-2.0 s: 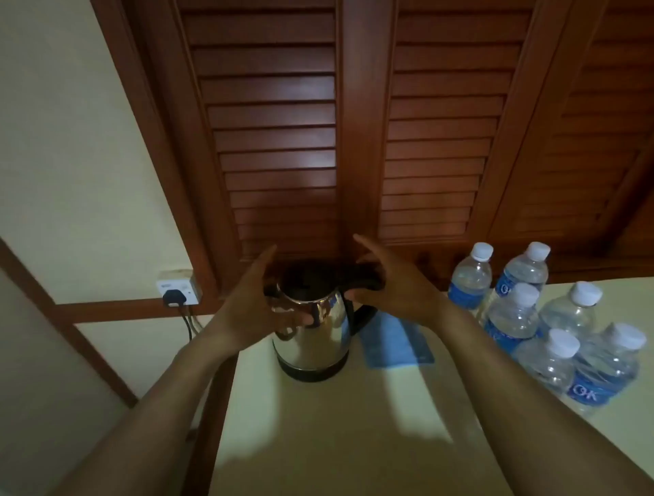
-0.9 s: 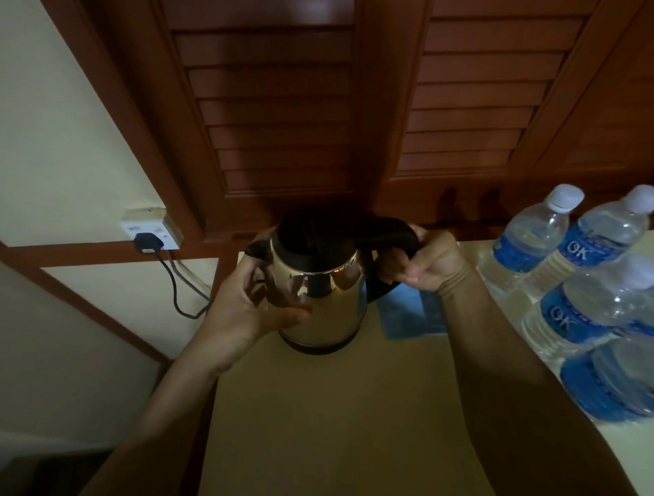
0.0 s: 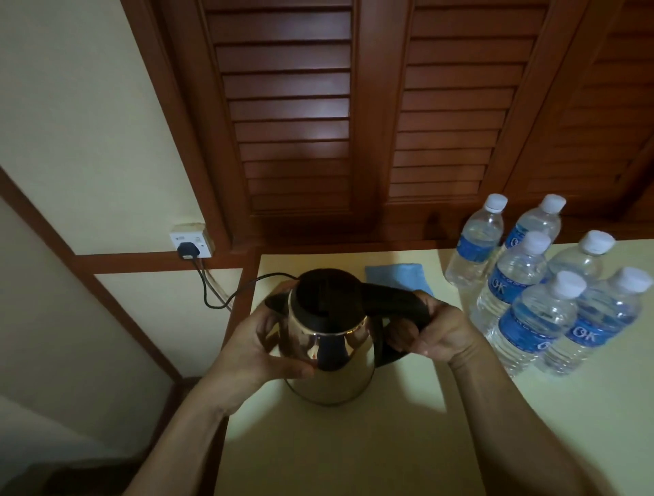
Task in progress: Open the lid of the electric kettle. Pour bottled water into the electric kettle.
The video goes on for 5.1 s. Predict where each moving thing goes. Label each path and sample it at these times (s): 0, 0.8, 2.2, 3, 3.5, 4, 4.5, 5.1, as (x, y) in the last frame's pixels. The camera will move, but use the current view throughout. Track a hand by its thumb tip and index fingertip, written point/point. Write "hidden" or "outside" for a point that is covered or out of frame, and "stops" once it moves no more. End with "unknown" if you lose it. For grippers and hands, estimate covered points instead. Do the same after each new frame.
steel electric kettle with hinged black lid: (328, 339) (329, 352) (330, 353) (331, 353) (331, 353) (329, 351) (330, 351) (330, 337)
left hand: (315, 377)/(309, 299) (317, 394)/(306, 315) (314, 392)/(303, 316) (312, 391)/(302, 320) (312, 393)/(302, 321) (313, 396)/(300, 323) (311, 394)/(296, 324) (343, 258)/(353, 222)
right hand: (410, 345)/(405, 339) (404, 359)/(401, 349) (344, 369)/(308, 321) (381, 347)/(367, 262) (418, 357)/(433, 264) (419, 363)/(451, 275) (425, 348)/(447, 276) (503, 213)/(510, 152)

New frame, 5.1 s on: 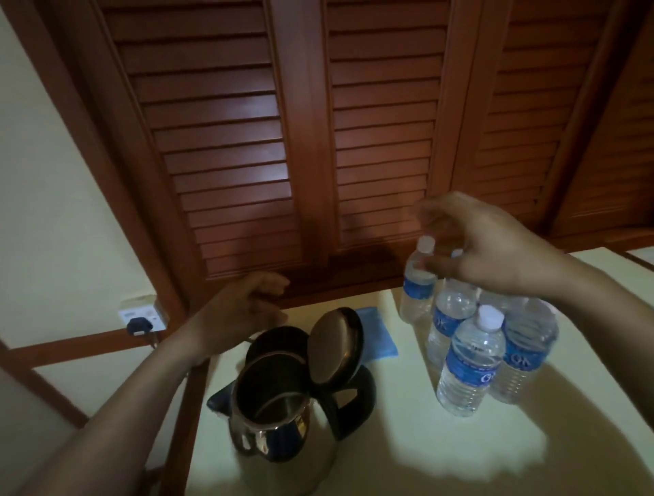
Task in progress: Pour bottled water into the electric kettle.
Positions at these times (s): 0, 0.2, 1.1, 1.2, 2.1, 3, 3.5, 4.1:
clear water bottle with blue label: (419, 282) (419, 282) (391, 250) (371, 238) (149, 311) (171, 302) (183, 305) (191, 319)
white bottle cap: (426, 243) (426, 243) (398, 203) (386, 185) (169, 226) (195, 213) (186, 208) (193, 216)
left hand: (284, 321)/(290, 284) (354, 298)/(356, 260) (396, 273)/(396, 235) (377, 260)/(376, 223) (182, 345)/(168, 273) (208, 327)/(197, 253) (221, 333)/(202, 254) (229, 345)/(215, 270)
right hand: (415, 263)/(413, 208) (424, 238)/(419, 200) (395, 204)/(386, 206) (382, 184)/(373, 188) (162, 253)/(126, 239) (201, 236)/(157, 233) (187, 234)/(144, 225) (185, 237)/(168, 230)

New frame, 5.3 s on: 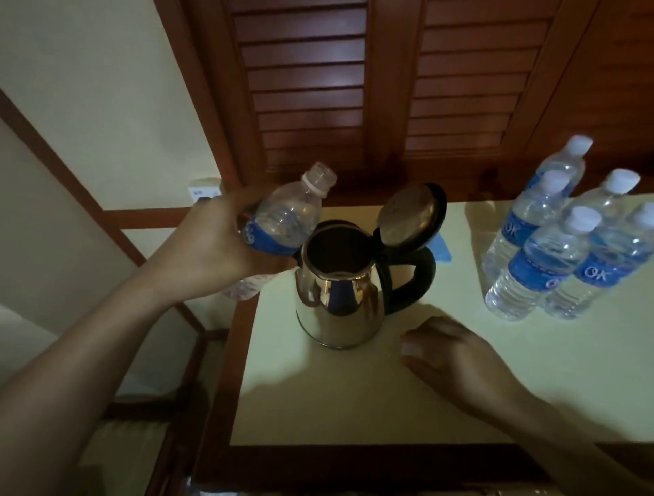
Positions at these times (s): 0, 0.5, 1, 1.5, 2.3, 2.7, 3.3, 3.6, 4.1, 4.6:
clear water bottle with blue label: (274, 231) (264, 251) (250, 257) (250, 251) (236, 232) (235, 223) (240, 218) (238, 212) (243, 213) (246, 211)
left hand: (297, 261)/(298, 204) (280, 287)/(280, 236) (241, 289)/(253, 237) (237, 276)/(245, 227) (209, 262)/(234, 203) (226, 245)/(249, 194) (235, 238)/(270, 191) (229, 236)/(269, 187) (234, 243)/(275, 196) (241, 239)/(285, 192)
right hand: (404, 362)/(404, 352) (380, 365)/(407, 290) stops

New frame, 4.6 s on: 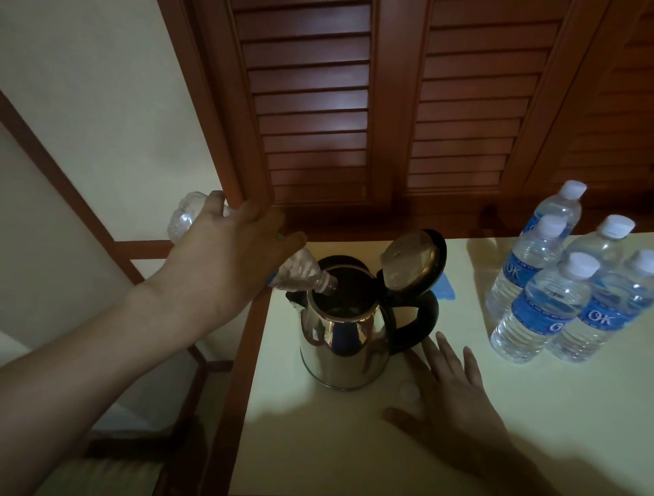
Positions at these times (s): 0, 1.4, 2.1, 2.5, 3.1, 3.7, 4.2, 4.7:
clear water bottle with blue label: (255, 254) (258, 244) (274, 266) (298, 246) (305, 233) (306, 231) (306, 210) (323, 208)
white bottle cap: (409, 393) (409, 393) (438, 361) (462, 163) (359, 180) (352, 174) (363, 161) (382, 161)
left hand: (250, 280)/(294, 236) (250, 270)/(297, 224) (279, 295)/(280, 235) (319, 272)/(301, 207) (326, 261)/(302, 190) (323, 259)/(298, 182) (314, 242)/(288, 159) (325, 242)/(312, 158)
right hand: (384, 407)/(409, 333) (390, 403)/(403, 340) (430, 362)/(423, 359) (456, 181)/(451, 141) (343, 160)/(347, 165) (356, 187)/(345, 173) (374, 199)/(344, 139) (362, 128)/(384, 175)

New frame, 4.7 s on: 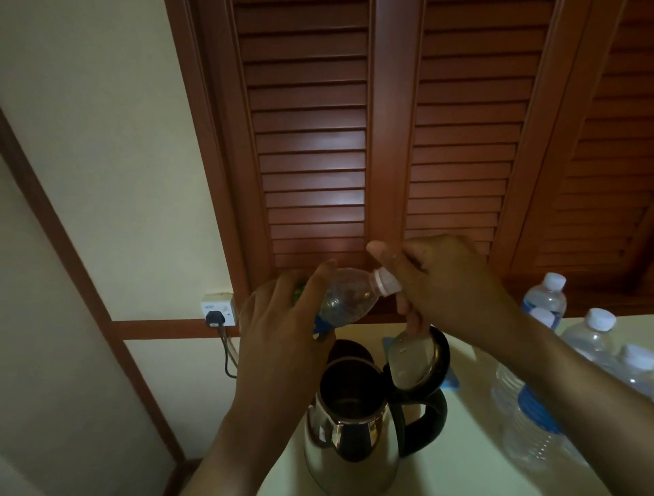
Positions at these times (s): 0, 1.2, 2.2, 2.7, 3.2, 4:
clear water bottle with blue label: (332, 307) (375, 284) outside outside (628, 454) (628, 454)
clear water bottle with blue OK label: (540, 414) (540, 414) (540, 414) (540, 414) (540, 414) (564, 314)
white bottle cap: (388, 280) (438, 238) outside outside outside outside
white bottle cap: (575, 361) (575, 361) (575, 361) (575, 361) (575, 361) (606, 233)
left hand: (334, 339)/(325, 266) (401, 313)/(383, 243) outside outside (585, 462)/(549, 414) (623, 357)/(568, 306)
right hand: (370, 250)/(389, 285) (436, 253)/(420, 219) outside outside (644, 401)/(628, 346) (604, 227)/(566, 229)

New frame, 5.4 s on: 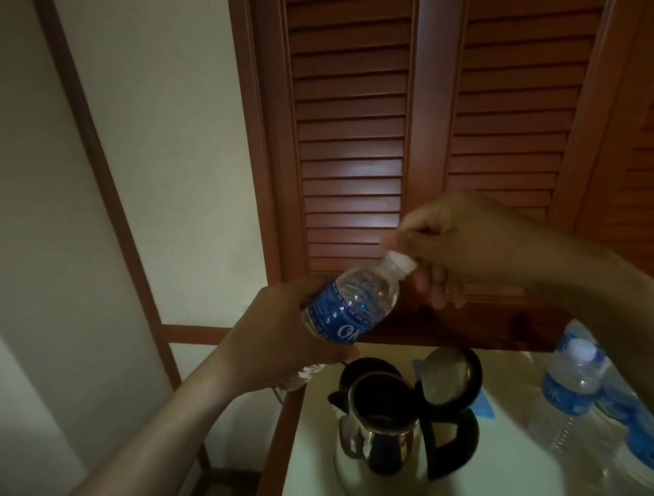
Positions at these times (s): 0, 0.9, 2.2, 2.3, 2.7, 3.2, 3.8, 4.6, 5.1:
clear water bottle with blue OK label: (341, 313) (346, 313) (334, 332) (327, 336) (321, 363) (303, 382) (303, 386) (302, 384) (307, 376)
white bottle cap: (402, 261) (389, 247) (497, 313) (510, 358) (488, 494) outside stops
left hand: (359, 354)/(355, 291) (367, 351)/(349, 289) (357, 370)/(338, 302) (348, 376)/(332, 308) (338, 403)/(330, 335) (313, 424)/(315, 358) (301, 415)/(315, 355) (289, 412)/(310, 360) (288, 401)/(308, 354)
right hand: (378, 237)/(391, 265) (384, 275)/(360, 234) (488, 336)/(470, 295) (500, 383)/(490, 348) outside/(476, 494) outside/(473, 451) outside/(485, 444) outside/(485, 445) outside/(484, 445)

